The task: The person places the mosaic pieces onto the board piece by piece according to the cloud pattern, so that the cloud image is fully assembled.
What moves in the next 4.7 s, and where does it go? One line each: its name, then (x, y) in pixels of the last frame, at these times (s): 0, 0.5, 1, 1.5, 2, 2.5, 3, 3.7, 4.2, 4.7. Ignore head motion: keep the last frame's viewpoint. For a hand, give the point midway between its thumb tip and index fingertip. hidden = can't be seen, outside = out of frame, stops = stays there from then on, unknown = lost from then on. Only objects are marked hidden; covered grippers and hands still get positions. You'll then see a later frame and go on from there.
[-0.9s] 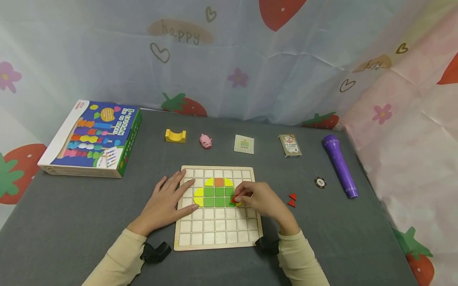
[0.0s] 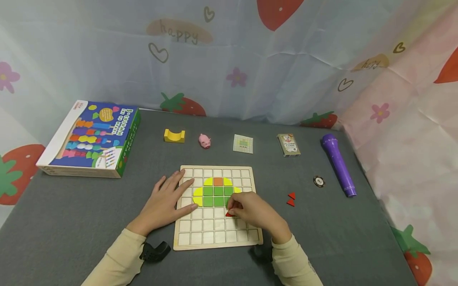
red triangle mosaic piece: (291, 203) (291, 203) (291, 203) (290, 202) (290, 202) (278, 195) (266, 198) (260, 198) (232, 203) (219, 211)
red triangle mosaic piece: (292, 195) (292, 195) (292, 195) (292, 195) (291, 194) (276, 193) (262, 194) stops
right hand: (226, 207) (226, 208) (226, 208) (264, 188) (285, 193) (270, 192) (259, 194) (256, 195) (230, 198) (217, 204)

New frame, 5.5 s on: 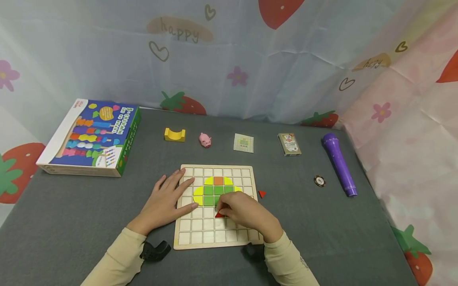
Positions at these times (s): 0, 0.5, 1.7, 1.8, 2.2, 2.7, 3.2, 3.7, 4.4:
red triangle mosaic piece: (262, 194) (262, 194) (262, 192) (262, 192) (263, 189) (244, 184) (222, 191) (208, 209) (208, 215)
right hand: (216, 208) (217, 208) (256, 190) (256, 191) (255, 188) (240, 183) (219, 193) (208, 203) (206, 207)

